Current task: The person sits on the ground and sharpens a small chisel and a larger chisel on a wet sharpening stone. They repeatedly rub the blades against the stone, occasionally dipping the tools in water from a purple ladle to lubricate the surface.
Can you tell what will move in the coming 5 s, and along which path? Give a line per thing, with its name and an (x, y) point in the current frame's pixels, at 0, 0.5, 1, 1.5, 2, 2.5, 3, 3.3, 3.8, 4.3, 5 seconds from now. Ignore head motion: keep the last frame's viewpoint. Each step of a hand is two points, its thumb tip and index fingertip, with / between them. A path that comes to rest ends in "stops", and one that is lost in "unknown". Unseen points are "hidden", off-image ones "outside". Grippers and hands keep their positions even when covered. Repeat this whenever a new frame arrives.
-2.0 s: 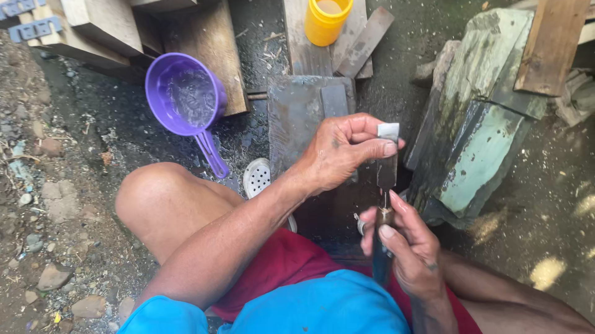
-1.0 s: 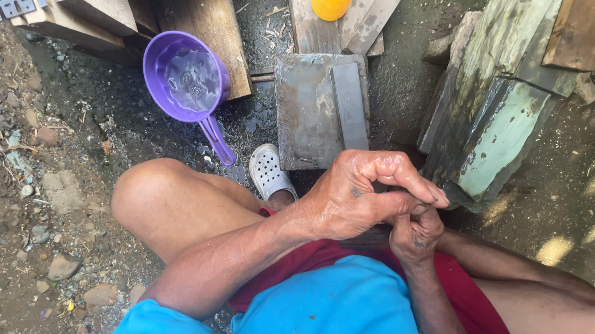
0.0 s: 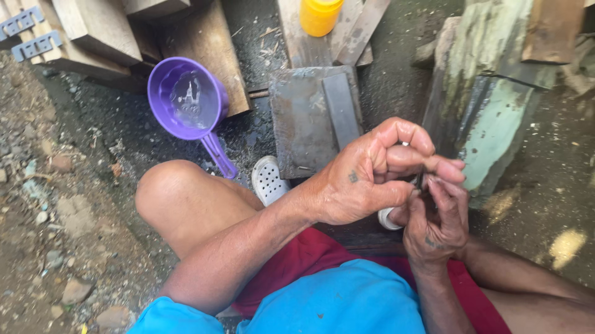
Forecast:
chisel with dark handle: (420, 182) (483, 221) (504, 243) (463, 251) (454, 248) (472, 223) (480, 189) (479, 206) (472, 218) (458, 224) (481, 193)
left hand: (407, 191)/(424, 154) (499, 190)/(523, 161) (524, 227)/(568, 206) (467, 225)/(483, 182) (478, 228)/(477, 178) (476, 205)/(479, 158) (504, 169)/(500, 127) (479, 198)/(489, 147) (468, 239)/(472, 182) (469, 229)/(469, 182) (495, 178)/(494, 150)
right hand: (417, 194)/(429, 181) (439, 232)/(483, 228) (441, 245)/(491, 247) (460, 254)/(460, 227) (460, 237)/(455, 214) (478, 206)/(466, 194) (491, 179)/(476, 166) (465, 221)/(485, 198) (470, 230)/(475, 210) (464, 228)/(465, 207) (493, 185)/(482, 160)

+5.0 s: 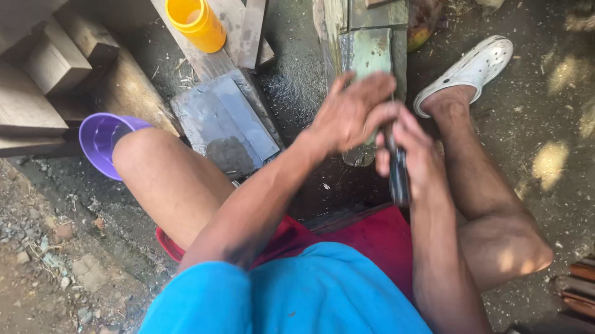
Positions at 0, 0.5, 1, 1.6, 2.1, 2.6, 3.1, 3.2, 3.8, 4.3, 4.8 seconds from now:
chisel with dark handle: (395, 144) (392, 150) (401, 135) (385, 186) (390, 180) (390, 212) (389, 178) (395, 132) (406, 157) (402, 151) (410, 169)
left hand: (392, 126)/(392, 97) (387, 128)/(391, 101) (384, 103)/(381, 68) (390, 184)/(388, 141) (390, 179)/(386, 143) (389, 180)/(388, 140) (387, 143)/(390, 115) (390, 121)/(398, 97) (387, 119)/(384, 69) (402, 157)/(399, 116) (394, 123)/(393, 76)
right hand: (401, 132)/(394, 110) (394, 141)/(384, 127) (405, 138)/(405, 115) (394, 190)/(391, 169) (394, 187)/(389, 170) (395, 197)/(389, 169) (396, 162)/(384, 145) (397, 136)/(389, 119) (412, 154)/(413, 130) (404, 173)/(401, 152) (407, 171)/(415, 140)

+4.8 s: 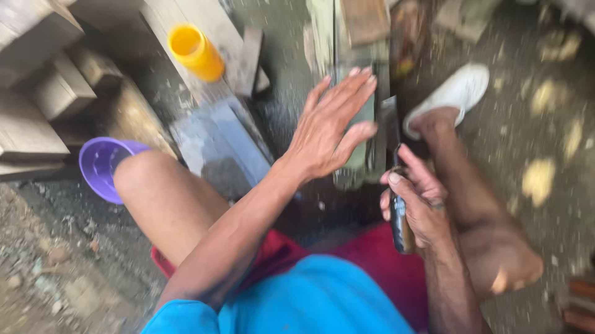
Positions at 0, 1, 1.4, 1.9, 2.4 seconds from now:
chisel with dark handle: (396, 173) (370, 216) (374, 169) (372, 188) (370, 197)
left hand: (376, 130)/(373, 84) (369, 189)/(364, 146) (366, 158)/(358, 106) (376, 189)/(371, 143) (374, 198)/(369, 155)
right hand: (393, 175)/(400, 143) (378, 198)/(372, 174) (380, 162)/(375, 141) (381, 193)/(377, 173) (375, 203)/(373, 183)

